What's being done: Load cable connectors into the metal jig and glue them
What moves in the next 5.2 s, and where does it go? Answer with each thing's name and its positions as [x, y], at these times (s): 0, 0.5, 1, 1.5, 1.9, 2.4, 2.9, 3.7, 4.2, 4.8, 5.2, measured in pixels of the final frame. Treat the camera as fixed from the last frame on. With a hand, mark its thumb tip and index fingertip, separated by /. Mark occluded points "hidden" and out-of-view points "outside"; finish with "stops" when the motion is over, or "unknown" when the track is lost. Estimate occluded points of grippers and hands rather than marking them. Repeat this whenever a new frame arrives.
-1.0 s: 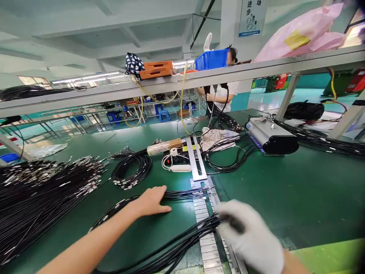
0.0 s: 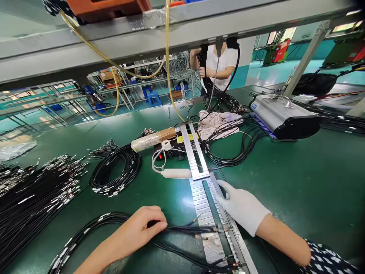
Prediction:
bundle of black cables with connectors: [106, 218] [107, 215] [121, 203] [125, 201] [121, 206] [120, 207] [123, 203] [120, 204] [117, 210] [122, 205] [125, 203]
left hand: [168, 220]/[161, 233] [175, 209]/[179, 202] [186, 195]/[193, 198] [187, 194]/[195, 195] [181, 202]/[193, 197] [188, 224]/[185, 228] [188, 200]/[193, 203] [181, 205]/[194, 199] [182, 208]/[193, 207] [173, 205]/[193, 204] [179, 200]/[196, 202]
right hand: [219, 196]/[216, 184] [225, 190]/[222, 184] [224, 189]/[220, 184] [225, 197]/[211, 188] [224, 196]/[210, 190] [227, 198]/[214, 191] [225, 198]/[214, 191] [222, 199]/[208, 195] [229, 200]/[216, 189] stops

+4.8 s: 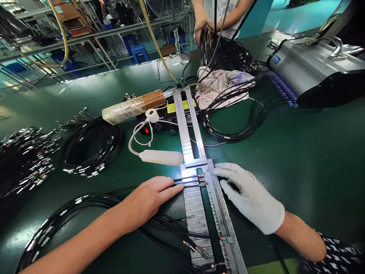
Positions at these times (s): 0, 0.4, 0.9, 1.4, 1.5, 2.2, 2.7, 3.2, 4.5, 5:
bundle of black cables with connectors: [83, 200] [86, 199] [77, 205] [53, 232] [49, 231] [72, 209] [85, 201] [63, 219] [81, 203] [84, 202]
left hand: [161, 190]/[185, 188] [167, 184]/[189, 186] [168, 195]/[190, 186] [158, 239]/[157, 248] [160, 222]/[164, 224] [184, 195]/[192, 193] [180, 200]/[191, 193] [167, 256]/[171, 250] [190, 209]/[198, 210] [180, 208]/[191, 199]
right hand: [226, 182]/[213, 173] [225, 181]/[212, 173] [220, 187]/[205, 185] [222, 189]/[206, 187] [222, 188]/[207, 187] [223, 184]/[209, 177] [229, 192]/[208, 187] [226, 196]/[209, 193] [229, 192]/[211, 185] [229, 191]/[211, 185]

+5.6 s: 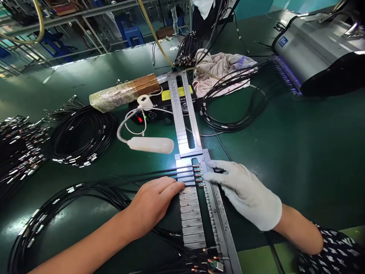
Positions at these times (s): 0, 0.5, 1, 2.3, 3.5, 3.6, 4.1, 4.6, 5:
bundle of black cables with connectors: [74, 190] [53, 205] [49, 211] [65, 194] [60, 208] [63, 206] [72, 201] [67, 206] [55, 217]
left hand: [174, 192]/[186, 189] [166, 211]/[179, 197] [147, 232]/[146, 240] [177, 198]/[189, 195] [177, 199]/[189, 200] [177, 198]/[190, 200] [180, 197]/[192, 198] [175, 213]/[190, 206] [177, 231]/[187, 215]
right hand: [223, 181]/[204, 176] [223, 187]/[203, 185] [228, 191]/[209, 185] [228, 191]/[208, 184] [225, 193]/[206, 185] [225, 193]/[206, 184] [225, 194]/[206, 184] [226, 192]/[207, 185] [228, 193]/[209, 185]

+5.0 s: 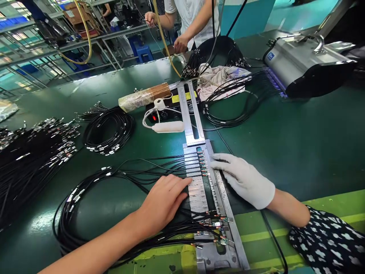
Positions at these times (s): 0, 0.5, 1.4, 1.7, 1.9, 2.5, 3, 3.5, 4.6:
bundle of black cables with connectors: [106, 172] [108, 171] [113, 163] [114, 163] [114, 162] [106, 172] [108, 169] [112, 167] [102, 174]
left hand: [185, 195]/[193, 184] [182, 187]/[187, 186] [182, 185]/[192, 179] [183, 182]/[193, 179] [179, 184]/[192, 179] [183, 211]/[190, 216] [164, 195]/[189, 186] [170, 186]/[190, 182] [175, 200]/[194, 186]
right hand: [225, 169]/[210, 164] [229, 169]/[214, 164] [229, 171]/[215, 163] [231, 172]/[213, 166] [232, 176]/[211, 172] [232, 182]/[214, 177] [232, 180]/[214, 175] [231, 181]/[215, 174] [229, 183]/[211, 183]

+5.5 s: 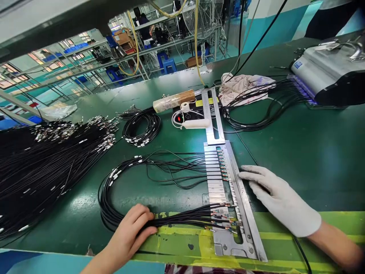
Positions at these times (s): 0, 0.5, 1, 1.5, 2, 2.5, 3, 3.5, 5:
bundle of black cables with connectors: [117, 171] [117, 167] [116, 163] [128, 155] [143, 149] [145, 149] [142, 151] [134, 155] [129, 159]

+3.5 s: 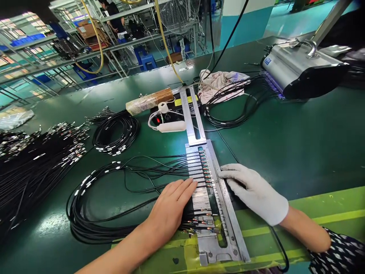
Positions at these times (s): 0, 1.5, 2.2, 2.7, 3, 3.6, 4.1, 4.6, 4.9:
bundle of black cables with connectors: [100, 171] [95, 177] [98, 176] [112, 165] [115, 164] [108, 168] [99, 174] [107, 170] [112, 167]
left hand: [179, 199]/[196, 185] [146, 228]/[145, 235] [148, 210]/[151, 210] [184, 198]/[193, 194] [183, 193]/[199, 191] [182, 201]/[196, 192] [179, 213]/[184, 214] [183, 203]/[199, 198] [187, 204]/[200, 197]
right hand: [229, 179]/[218, 177] [232, 187]/[221, 182] [233, 187]/[221, 182] [234, 185]/[220, 180] [234, 186]/[221, 179] [215, 197]/[200, 190] [209, 193]/[196, 191] [233, 184]/[221, 174] [233, 185]/[221, 175]

